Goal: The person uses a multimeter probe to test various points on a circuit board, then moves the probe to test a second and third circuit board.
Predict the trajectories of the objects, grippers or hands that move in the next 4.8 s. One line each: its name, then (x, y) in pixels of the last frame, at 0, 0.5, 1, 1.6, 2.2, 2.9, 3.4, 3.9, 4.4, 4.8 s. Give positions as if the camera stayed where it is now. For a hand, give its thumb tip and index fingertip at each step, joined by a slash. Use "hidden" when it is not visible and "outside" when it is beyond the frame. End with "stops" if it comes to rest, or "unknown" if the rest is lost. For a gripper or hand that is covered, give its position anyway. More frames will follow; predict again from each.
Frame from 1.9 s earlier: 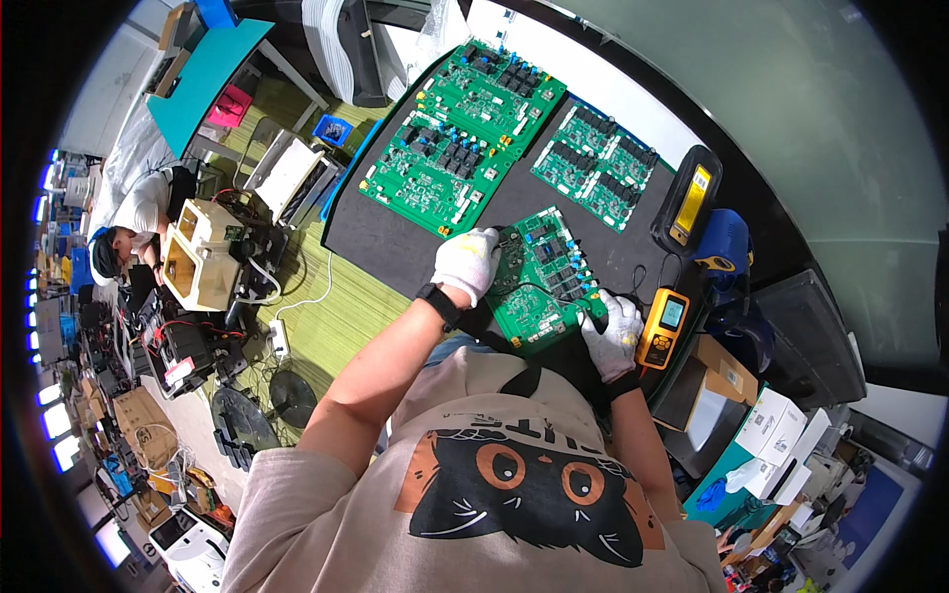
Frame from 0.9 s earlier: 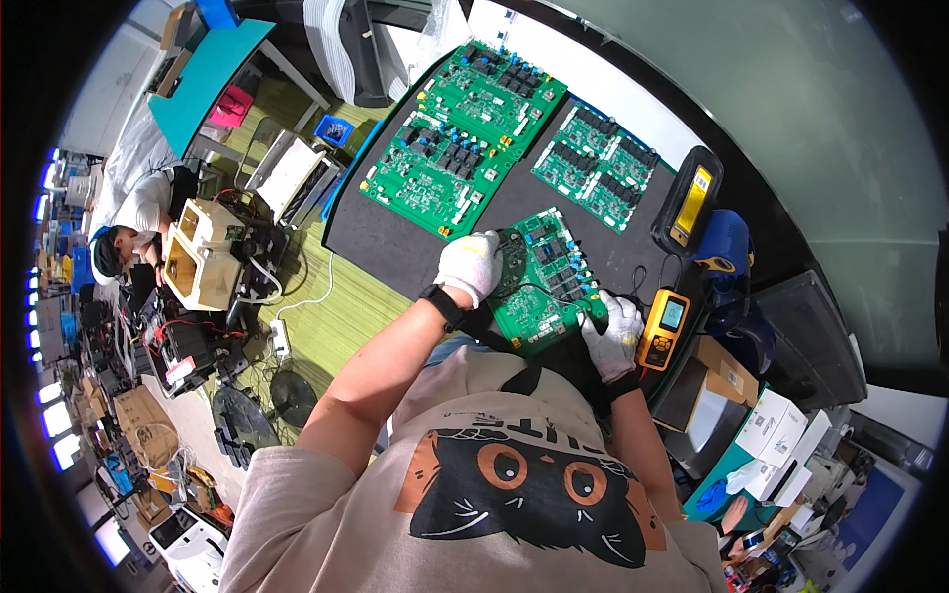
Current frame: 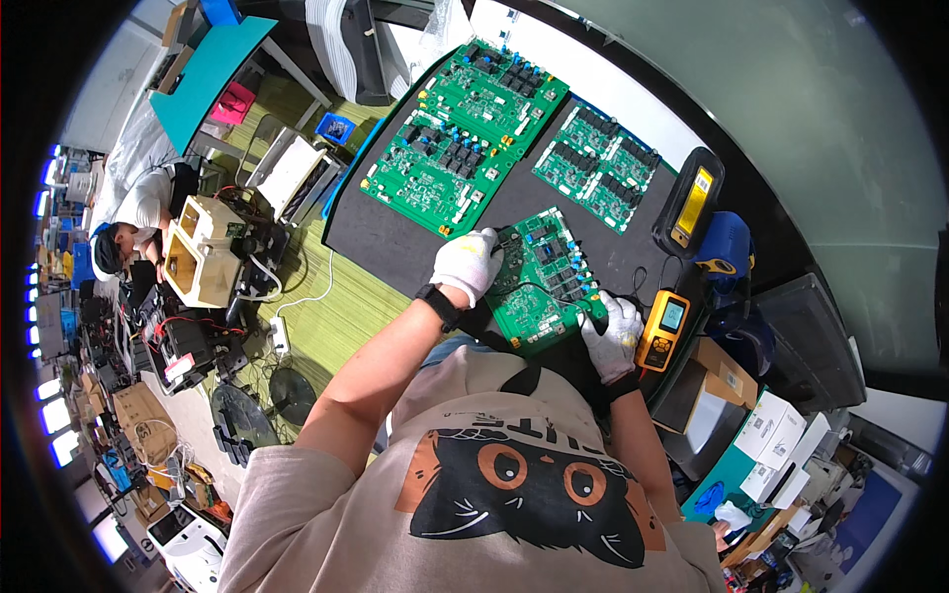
multimeter probe with black cable: (497, 243) (496, 244) (496, 244) (498, 241) (462, 262) (443, 245) (388, 305) (344, 364) (388, 282) (403, 233)
left hand: (501, 252)/(489, 244) (501, 256)/(488, 244) (502, 253)/(490, 245) (499, 252)/(487, 247) (466, 268)/(457, 262) (449, 244)/(451, 250) (392, 308)/(395, 309) (354, 360)/(354, 358) (393, 288)/(386, 280) (408, 239)/(405, 231)

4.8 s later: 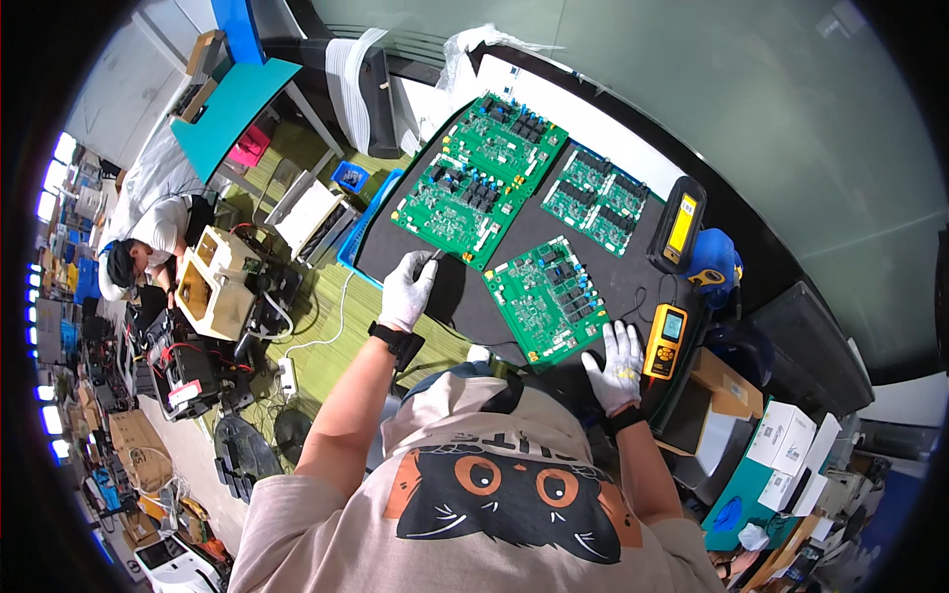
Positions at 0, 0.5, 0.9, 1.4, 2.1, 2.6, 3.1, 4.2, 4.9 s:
multimeter probe with black cable: (429, 261) (451, 272) stops
left hand: (433, 266)/(429, 259) (450, 277)/(447, 269) stops
right hand: (585, 358)/(609, 326) (585, 374)/(602, 349) stops

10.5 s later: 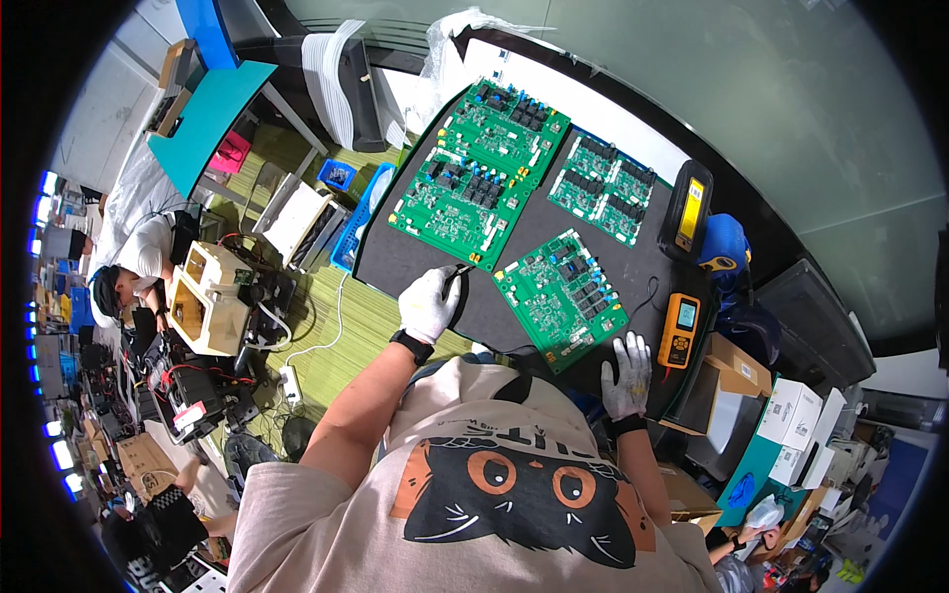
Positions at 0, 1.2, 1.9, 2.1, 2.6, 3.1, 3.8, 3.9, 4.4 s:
multimeter probe with black cable: (460, 271) (493, 287) stops
left hand: (458, 278)/(453, 271) (497, 292)/(491, 288) stops

